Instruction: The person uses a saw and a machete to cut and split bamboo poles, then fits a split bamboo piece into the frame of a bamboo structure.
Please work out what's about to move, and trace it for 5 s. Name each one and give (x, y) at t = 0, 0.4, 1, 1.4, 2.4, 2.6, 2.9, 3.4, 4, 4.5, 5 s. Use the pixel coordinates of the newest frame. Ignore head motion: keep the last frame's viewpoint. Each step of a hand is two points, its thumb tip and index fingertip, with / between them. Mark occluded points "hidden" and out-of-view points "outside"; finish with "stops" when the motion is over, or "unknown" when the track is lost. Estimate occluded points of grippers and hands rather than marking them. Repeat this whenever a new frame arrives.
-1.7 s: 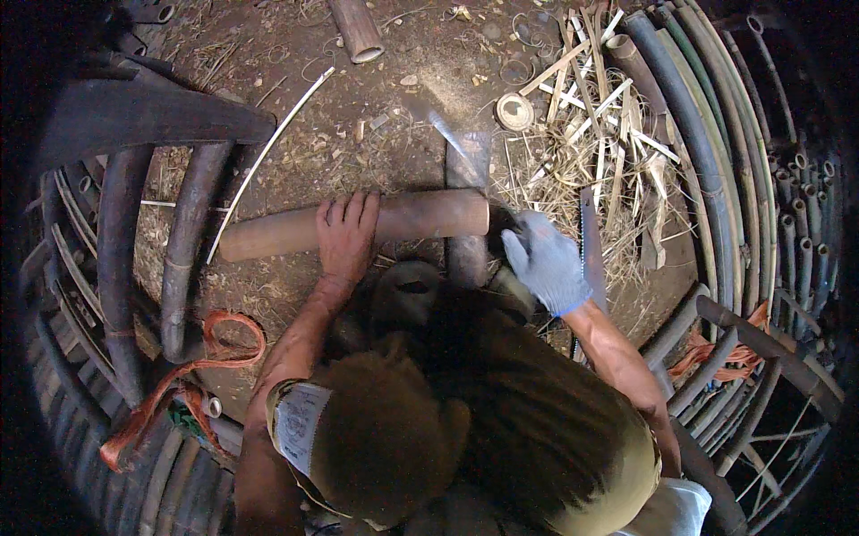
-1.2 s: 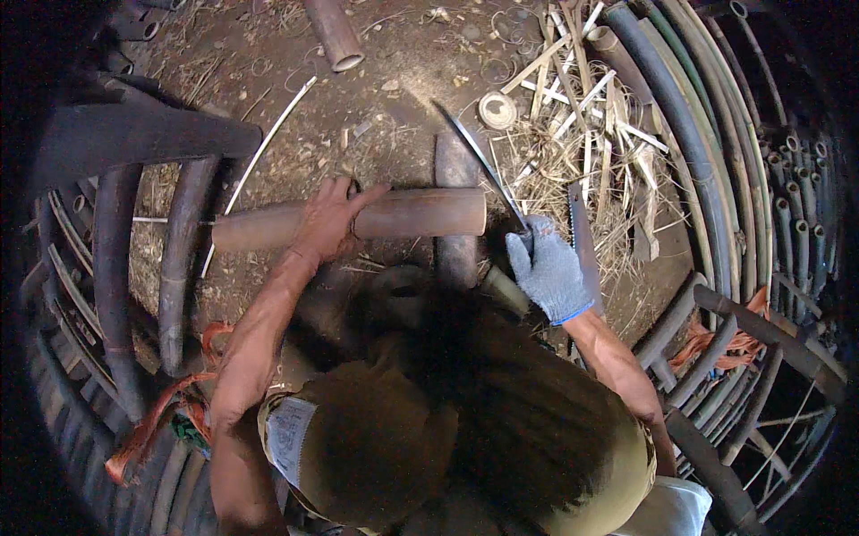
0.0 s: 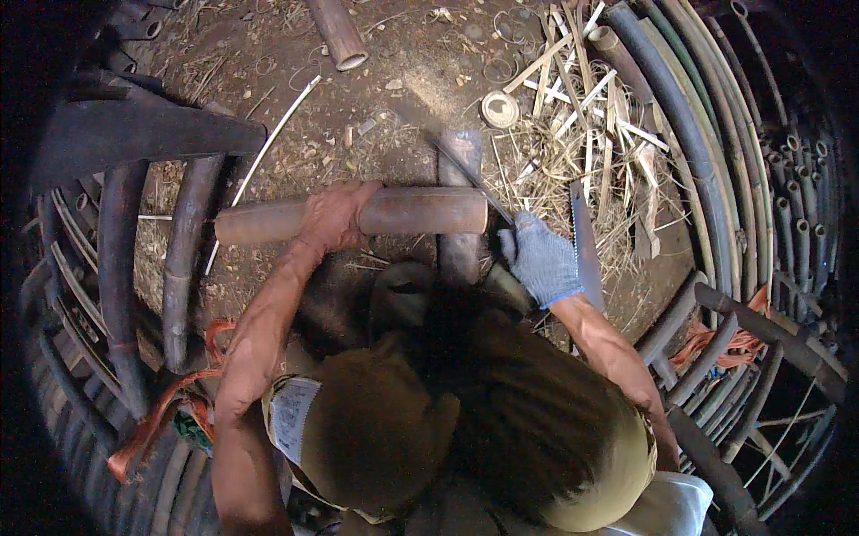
machete with wooden handle: (479, 185) (489, 180) (468, 147) (480, 137) (471, 155) (477, 182) (493, 140) (491, 166) (677, 176) hidden (696, 528)
brown bamboo section: (352, 214) (352, 211) (349, 215) (349, 218) (351, 220) (353, 220) (352, 222) (353, 224) (479, 181) hidden (89, 423)
left hand: (360, 234)/(377, 185) (361, 239)/(375, 189) (360, 233)/(372, 187) (361, 224)/(370, 184) (365, 238)/(367, 192) (368, 235)/(368, 191) (364, 228)/(366, 194) (377, 244)/(369, 195) (420, 279)/(426, 164) unknown
right hand: (504, 229)/(518, 218) (507, 229)/(521, 223) (497, 229)/(510, 215) (498, 231)/(515, 216) (504, 234)/(517, 218) (508, 232)/(520, 221) (506, 235)/(515, 216) (517, 232)/(525, 219) (656, 205)/(625, 203) unknown

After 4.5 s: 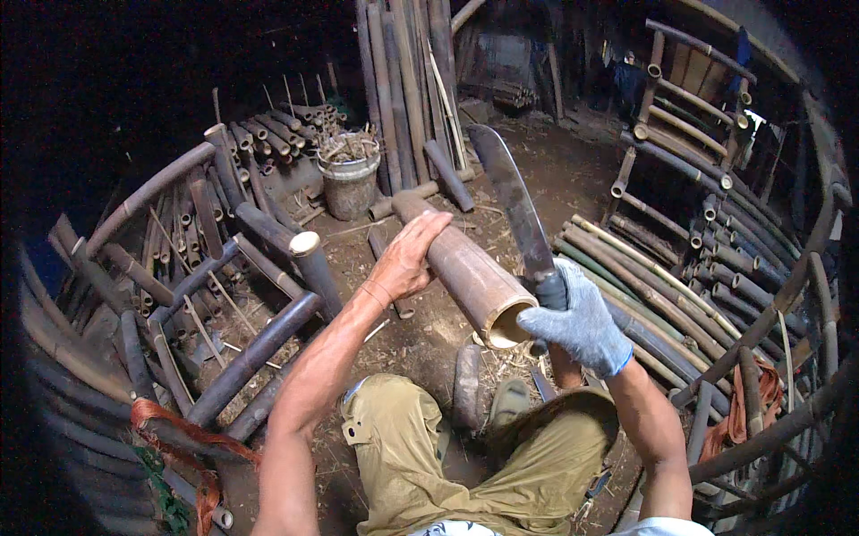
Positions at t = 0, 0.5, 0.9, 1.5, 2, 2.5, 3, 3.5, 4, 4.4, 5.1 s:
machete with wooden handle: (523, 225) (518, 309) (505, 311) (497, 363) (514, 345) (572, 319) (512, 303) (468, 315) (416, 318) (412, 323) (416, 344)
brown bamboo section: (459, 264) (408, 277) (405, 303) (410, 354) (359, 355) (481, 373) (410, 328) (402, 323) (408, 333) (407, 337) (416, 353)
left hand: (429, 261)/(443, 217) (396, 263)/(420, 268) (420, 299)/(404, 271) (421, 358)/(396, 310) (224, 308)/(239, 299) (422, 370)/(405, 334) (423, 345)/(406, 297) (404, 329)/(398, 305) (410, 353)/(414, 336) (410, 356)/(414, 339) (418, 379)/(390, 336)
right hand: (523, 316)/(531, 286) (486, 383)/(489, 361) (490, 352)/(490, 349) (488, 395)/(492, 397) (506, 369)/(505, 370) (566, 372)/(572, 350) (499, 334)/(503, 325) (466, 363)/(471, 340) (431, 377)/(437, 357) (428, 382)/(433, 362) (439, 405)/(442, 390)

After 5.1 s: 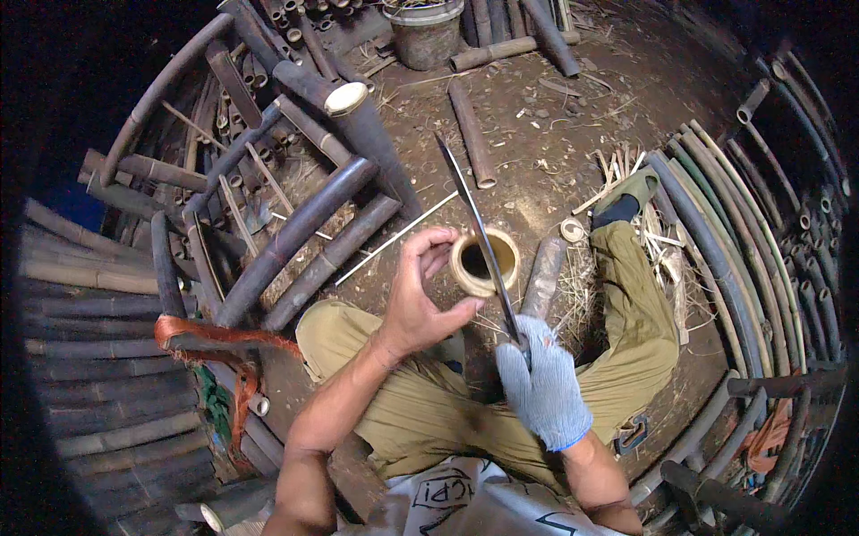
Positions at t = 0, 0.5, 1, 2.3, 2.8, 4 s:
machete with wooden handle: (486, 252) (512, 344) (512, 347) (511, 319) (516, 247) (496, 288)
brown bamboo section: (483, 265) (487, 314) (484, 312) hidden (474, 258) (467, 203)
left hand: (479, 303)/(448, 236) (492, 378)/(476, 337) (492, 378)/(482, 346) (558, 278)/(552, 202) (562, 233)/(541, 197) (510, 130)/(499, 79)
right hand: (501, 351)/(510, 325) (518, 419)/(517, 399) (521, 423)/(525, 403) (500, 350)/(514, 342) (510, 289)/(536, 285) (508, 311)/(517, 317)

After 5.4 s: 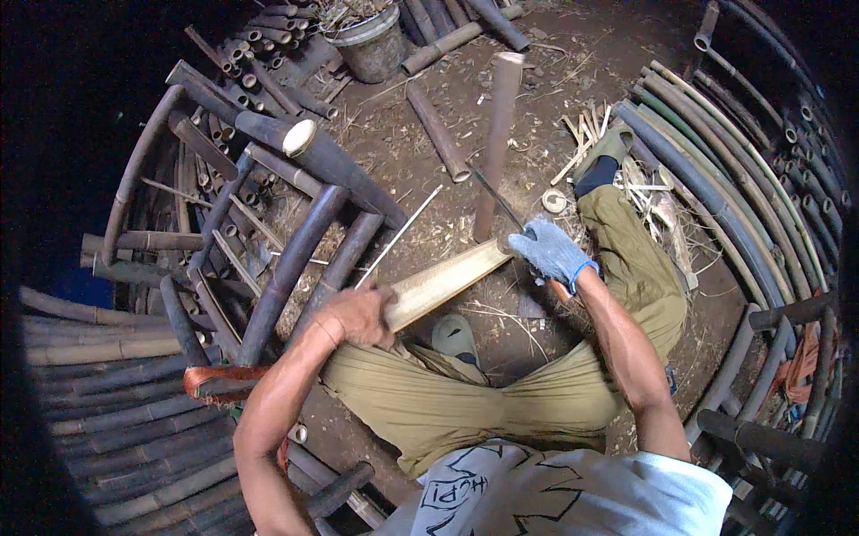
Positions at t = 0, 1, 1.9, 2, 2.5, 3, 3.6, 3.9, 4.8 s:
machete with wooden handle: (506, 209) (601, 225) (542, 261) (544, 261) (546, 263) (550, 227) (526, 205) (512, 203) (547, 227)
brown bamboo section: (440, 283) (567, 201) (412, 211) (402, 208) (380, 235) (403, 218) (453, 232) (469, 232) (445, 213)
left hand: (398, 334)/(394, 293) (502, 338)/(505, 306) (427, 217)/(411, 200) (415, 206)/(399, 193) (376, 205)/(363, 196) (383, 196)/(373, 182) (447, 240)/(431, 218) (464, 260)/(455, 240) (458, 237)/(444, 227)
right hand: (514, 242)/(529, 249) (602, 194)/(583, 175) (542, 289)/(566, 291) (535, 289)/(558, 292) (540, 287)/(553, 290) (540, 265)/(549, 256) (543, 287)/(538, 265) (532, 291)/(532, 265) (547, 289)/(549, 281)

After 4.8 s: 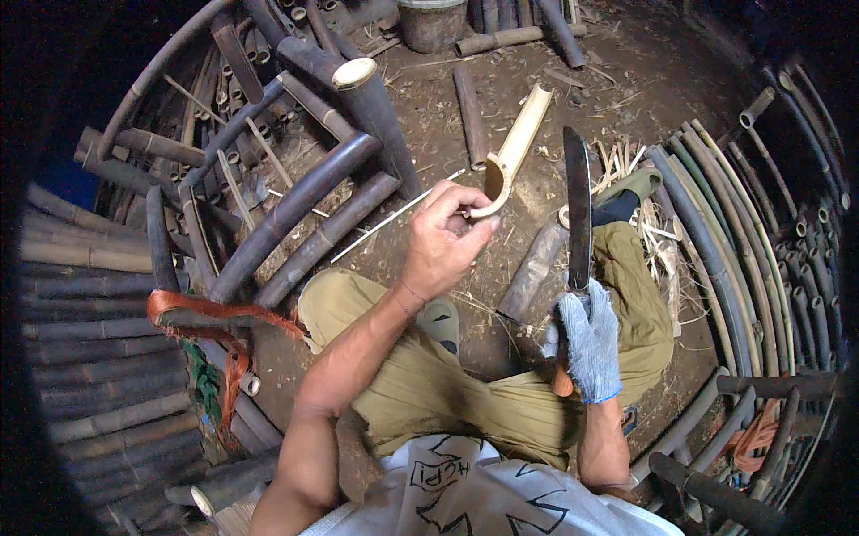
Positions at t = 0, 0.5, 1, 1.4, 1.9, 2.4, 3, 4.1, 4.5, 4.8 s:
machete with wooden handle: (578, 239) (561, 220) (532, 221) (522, 219) (522, 218) (555, 248) (538, 220) (534, 217) (556, 250) (566, 148)
brown bamboo section: (491, 194) (513, 219) (512, 244) (510, 245) (512, 246) (518, 230) (518, 256) (521, 252) (514, 248) (533, 210)
left hand: (497, 222)/(486, 207) (503, 246)/(497, 225) (517, 253)/(510, 236) (509, 256)/(506, 241) (511, 257)/(506, 239) (513, 246)/(505, 224) (517, 263)/(522, 248) (515, 263)/(517, 240) (626, 208)/(616, 176) (554, 177)/(559, 156)
right hand: (565, 297)/(565, 290) (562, 308)/(552, 302) (542, 314)/(540, 297) (533, 314)/(531, 301) (529, 318)/(533, 303) (555, 342)/(548, 336) (545, 313)/(538, 305) (542, 306)/(550, 297) (542, 263)/(555, 264) (571, 215)/(586, 220)

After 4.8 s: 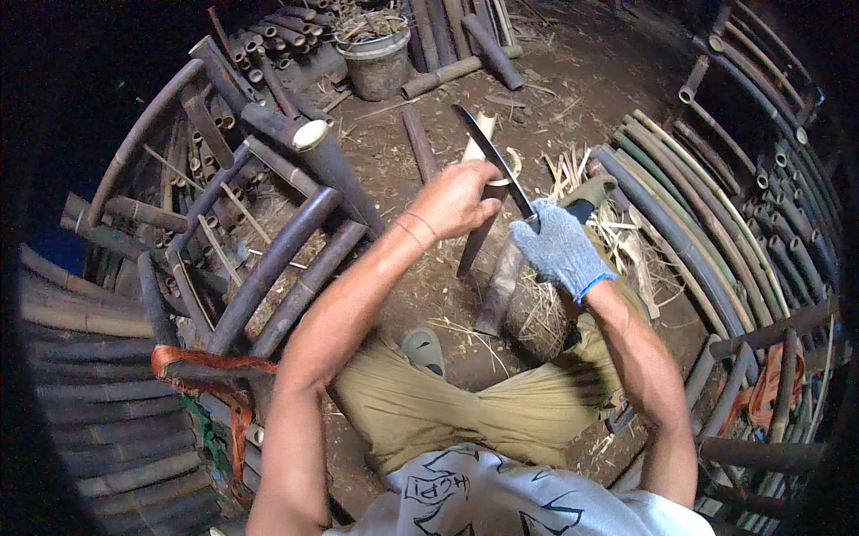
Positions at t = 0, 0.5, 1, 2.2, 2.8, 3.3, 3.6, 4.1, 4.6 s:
machete with wooden handle: (502, 169) (492, 198) (452, 229) (546, 204) (501, 200) (445, 269) (531, 169) (455, 247) (507, 177)
brown bamboo section: (481, 228) (455, 240) (451, 244) (437, 256) (463, 176) (457, 172) (484, 278) (447, 192) (480, 237)
left hand: (493, 196)/(496, 177) (452, 227)/(449, 208) (452, 251)/(451, 237) (446, 237)/(431, 211) (414, 288)/(424, 281) (440, 290)/(443, 296) (436, 385)/(441, 370) (433, 288)/(450, 294) (445, 361)/(449, 337)
right hand: (515, 226)/(533, 228) (503, 262)/(511, 259) (468, 298)/(481, 283) (541, 215)/(555, 215) (518, 245)/(534, 223) (474, 289)/(499, 280) (552, 204)/(565, 211) (484, 283)/(505, 274) (520, 215)/(532, 221)

